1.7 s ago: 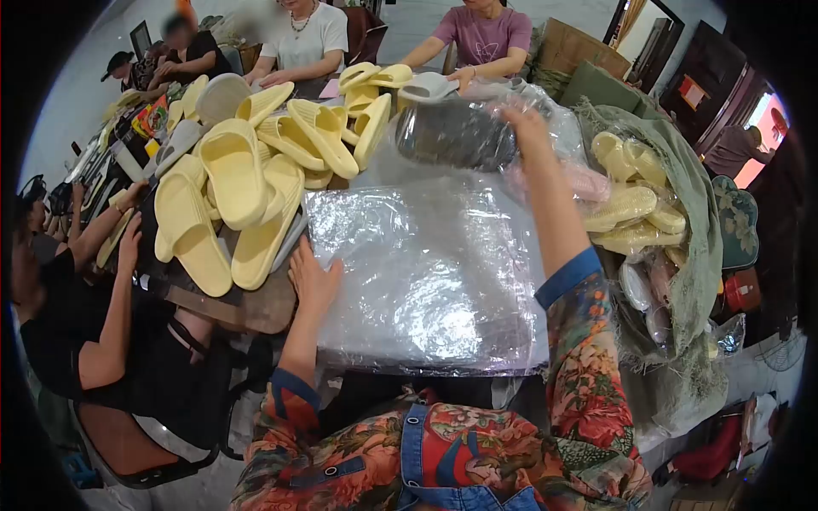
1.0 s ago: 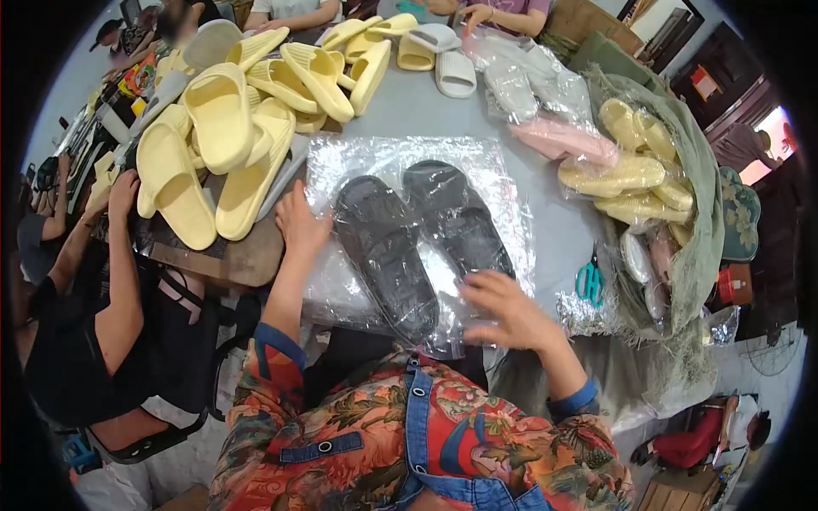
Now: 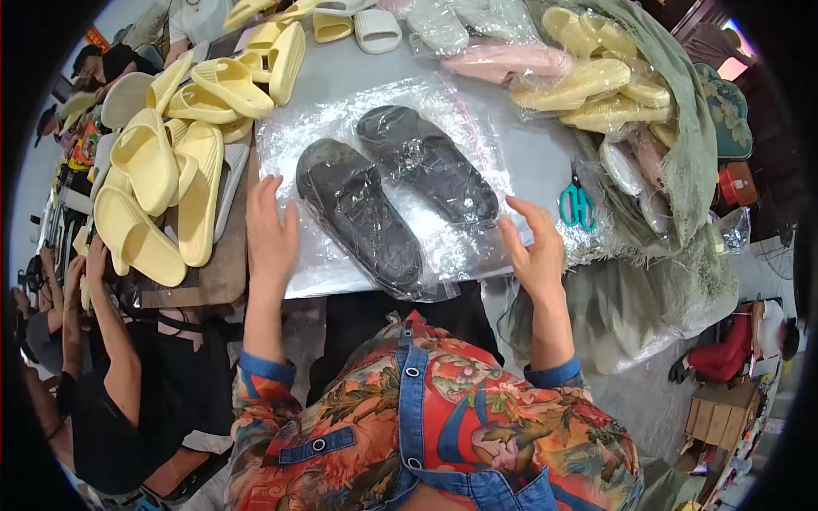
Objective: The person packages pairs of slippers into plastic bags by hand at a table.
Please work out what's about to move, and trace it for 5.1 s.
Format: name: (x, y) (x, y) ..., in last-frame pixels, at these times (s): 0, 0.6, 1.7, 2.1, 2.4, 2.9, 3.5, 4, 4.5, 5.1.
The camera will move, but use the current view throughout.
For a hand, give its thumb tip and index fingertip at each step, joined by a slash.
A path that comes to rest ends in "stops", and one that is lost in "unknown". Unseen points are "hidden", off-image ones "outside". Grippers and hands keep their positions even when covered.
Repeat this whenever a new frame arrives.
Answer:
pair of black slippers: (394, 189) (393, 196) (389, 185) (369, 184) (362, 183) (381, 181) (364, 168) (370, 177) (576, 108) (342, 191)
clear plastic bag: (396, 194) (399, 204) (395, 203) (376, 196) (367, 192) (382, 191) (363, 178) (360, 190) (365, 185) (403, 145)
left hand: (292, 203)/(277, 178) (357, 206)/(341, 161) (369, 185)/(367, 158) (437, 261)/(422, 258) (421, 249)/(413, 254) (317, 274)/(310, 273) (281, 278)/(282, 290) (288, 180)/(287, 161) (334, 195)/(297, 164) (330, 196)/(307, 160)
right hand: (502, 226)/(511, 200) (472, 255)/(480, 234) (447, 242)/(462, 201) (457, 238)/(447, 233) (428, 233)/(427, 202) (386, 179)/(406, 169) (379, 162)/(363, 147) (378, 173)/(370, 158) (584, 108)/(587, 102) (319, 178)/(334, 170)

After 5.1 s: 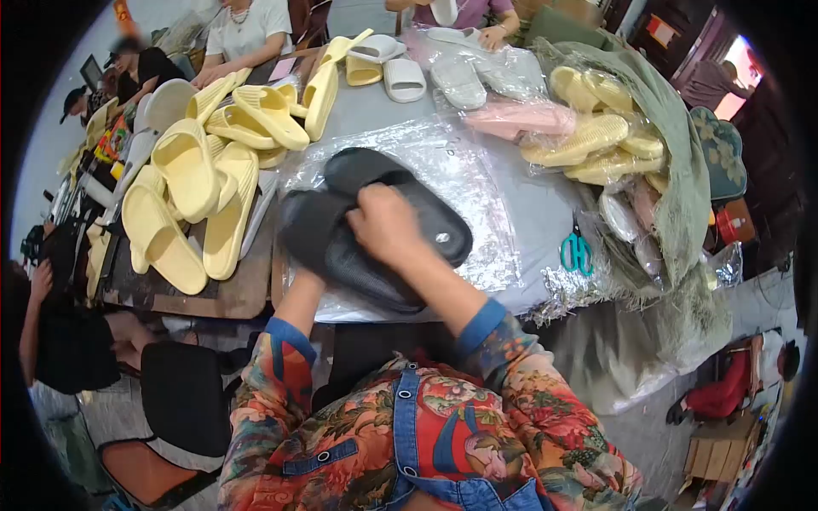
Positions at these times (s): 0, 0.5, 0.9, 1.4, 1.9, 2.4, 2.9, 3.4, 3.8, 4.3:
pair of black slippers: (371, 227) (484, 201) (488, 196) (481, 197) (463, 224) (471, 220) (451, 210) (161, 113) (194, 115) (194, 115)
clear plastic bag: (428, 192) (428, 192) (353, 240) (352, 233) (327, 231) (326, 230) (238, 251) stops
left hand: (356, 232)/(338, 195) (360, 260)/(345, 220) (323, 323)/(318, 317) (301, 190)/(293, 193) (315, 193)/(272, 179) (320, 210)/(288, 174) (340, 241)/(328, 214) (339, 244)/(325, 219) (336, 241)/(329, 209) (338, 239)/(328, 211)
right hand: (353, 213)/(366, 208) (479, 187)/(497, 190) (480, 187)/(498, 189) (474, 188)/(490, 191) (456, 216)/(467, 205) (467, 210)/(479, 212) (432, 201)/(451, 203) (134, 113)/(159, 89) (154, 182)/(157, 157) outside/(493, 490)

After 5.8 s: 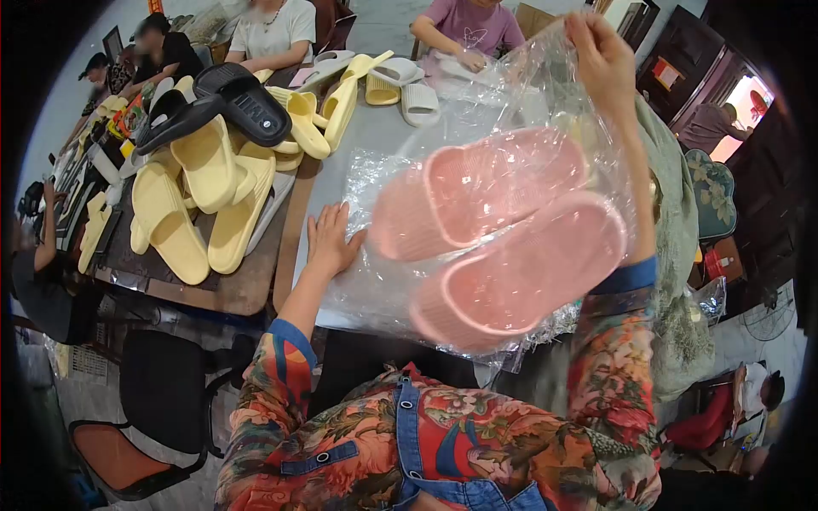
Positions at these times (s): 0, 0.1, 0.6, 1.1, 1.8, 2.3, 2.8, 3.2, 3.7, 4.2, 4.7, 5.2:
pink slipper: (518, 275) (472, 282) (418, 278) (421, 282) (421, 282) (421, 282) (421, 282) (421, 282) (403, 274) (397, 244) (405, 233) (426, 245)
pink slipper: (479, 194) (446, 203) (412, 221) (417, 227) (417, 227) (417, 227) (417, 227) (417, 227) (404, 219) (404, 198) (425, 183) (446, 190)
clear plastic bag: (511, 211) (469, 227) (432, 256) (428, 264) (444, 264) (442, 264) (435, 266) (428, 250) (429, 249) (416, 231) (416, 222) (430, 227)
left hand: (361, 238)/(343, 206) (357, 245)/(341, 211) (344, 241)/(337, 207) (349, 240)/(337, 206) (395, 298)/(386, 233) (396, 300)/(387, 236) (359, 271)/(346, 240) (358, 270)/(346, 242) (355, 269)/(347, 242) (371, 310)/(339, 264) (358, 302)/(335, 269) (342, 308)/(336, 294)
right hand: (566, 18)/(562, 24) (561, 63)/(556, 70) (488, 244)/(495, 236) (472, 231)/(474, 219) (513, 267)/(517, 263) (526, 268)/(519, 267) (512, 283)/(496, 273) (449, 276)/(435, 237) (421, 265)/(421, 231) (399, 216)/(414, 219) (417, 210)/(424, 203) (442, 222)/(439, 214)

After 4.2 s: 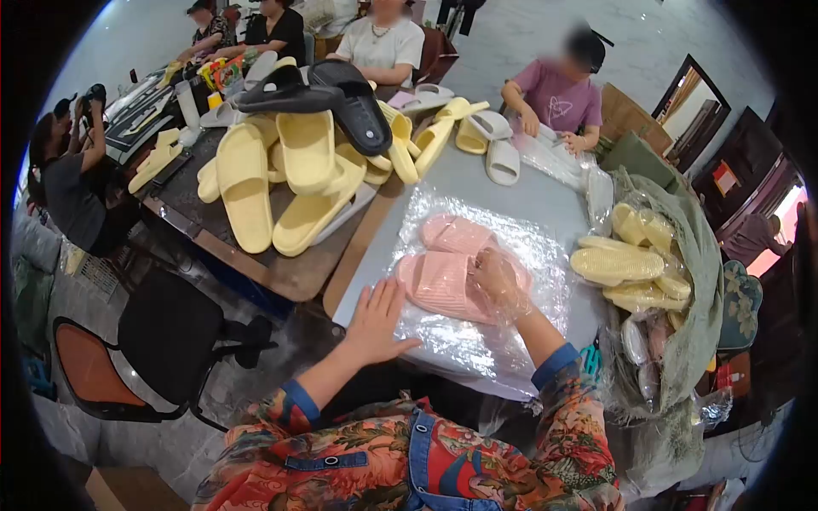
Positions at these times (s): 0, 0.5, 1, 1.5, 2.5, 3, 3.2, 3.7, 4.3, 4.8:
pink slipper: (454, 285) (466, 277) (484, 293) (454, 306) (451, 313) (452, 313) (486, 316) (638, 337) (499, 299) (495, 301)
pink slipper: (470, 245) (493, 237) (513, 250) (479, 258) (469, 267) (474, 268) (508, 273) (670, 319) (543, 289) (540, 292)
clear plastic bag: (473, 278) (477, 270) (490, 279) (474, 285) (471, 292) (475, 294) (474, 294) (470, 287) (448, 277) (445, 277)
left hand: (416, 336)/(403, 285) (407, 325)/(397, 289) (390, 326)/(389, 311) (379, 335)/(377, 319) (406, 276)/(401, 266) (435, 257)/(421, 226) (438, 262)/(424, 229) (436, 273)/(428, 235) (436, 272)/(436, 242) (419, 218)/(419, 206)
right hand: (465, 261)/(476, 267) (484, 260)/(490, 255) (505, 277)/(503, 270) (477, 293)/(475, 279) (476, 293)/(477, 289) (474, 292)/(474, 284) (515, 295)/(511, 290) (629, 310)/(642, 285) (518, 284)/(525, 288) (514, 288)/(524, 289)

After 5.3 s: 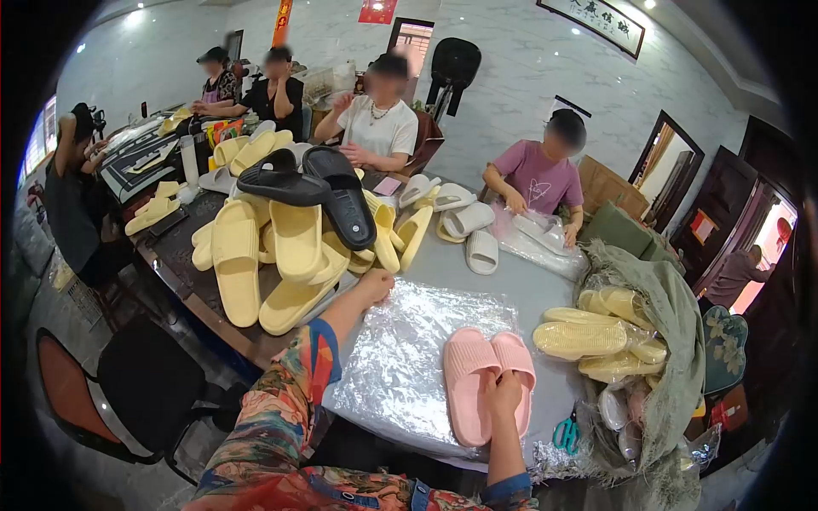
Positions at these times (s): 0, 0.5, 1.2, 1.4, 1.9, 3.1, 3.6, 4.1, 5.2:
pink slipper: (470, 385) (470, 386) (488, 371) (442, 373) (440, 395) (453, 378) (437, 379) (439, 368) (413, 366)
pink slipper: (515, 377) (515, 375) (542, 351) (498, 344) (485, 377) (503, 360) (482, 369) (484, 376) (459, 378)
clear plastic bag: (419, 358) (419, 360) (422, 357) (406, 360) (431, 346) (435, 364) stops
left hand: (393, 284)/(394, 288) (399, 305)/(390, 295) (389, 299)/(382, 292) (375, 306)/(376, 294) (400, 336)/(408, 312) (402, 425)/(415, 391) (393, 400)/(397, 383) (469, 434)/(482, 415) (445, 364)/(427, 364)
right hand: (490, 373)/(498, 372) (491, 371)/(498, 375) (517, 361)/(521, 361) (474, 367)/(478, 368) (464, 380)/(468, 388) (481, 368)/(485, 370) (459, 393)/(471, 381) (524, 430)/(525, 427) (489, 387)/(488, 384)

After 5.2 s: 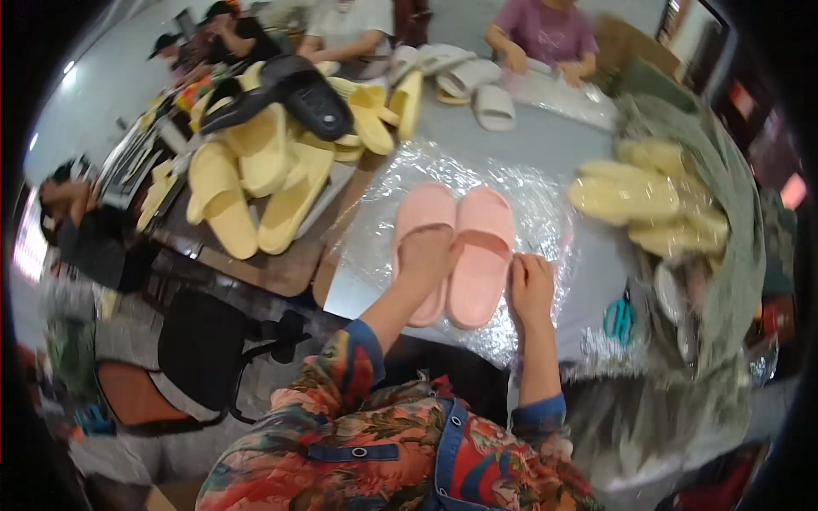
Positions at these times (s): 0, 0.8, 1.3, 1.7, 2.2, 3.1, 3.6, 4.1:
pink slipper: (422, 249) (170, 203) (420, 228) (432, 236) (423, 239) (415, 240) stops
pink slipper: (481, 255) (207, 208) (469, 251) (475, 254) stops
teal scissors: (621, 317) (621, 317) (621, 317) (619, 311) (602, 301) (504, 271) (615, 305) (617, 313)
left hand: (461, 241)/(441, 244) (181, 225)/(171, 204) (450, 230)/(437, 229) (441, 256)/(438, 249) (440, 243)/(438, 242) (433, 244)/(430, 241) (416, 296)/(413, 296) (307, 358)/(303, 350)
right hand: (518, 263)/(517, 259) (512, 265)/(514, 265) (550, 287)/(553, 278) (620, 322)/(629, 322) (601, 315)/(617, 292) (506, 285)/(512, 251) (615, 314)/(629, 300) (558, 280)/(569, 262)

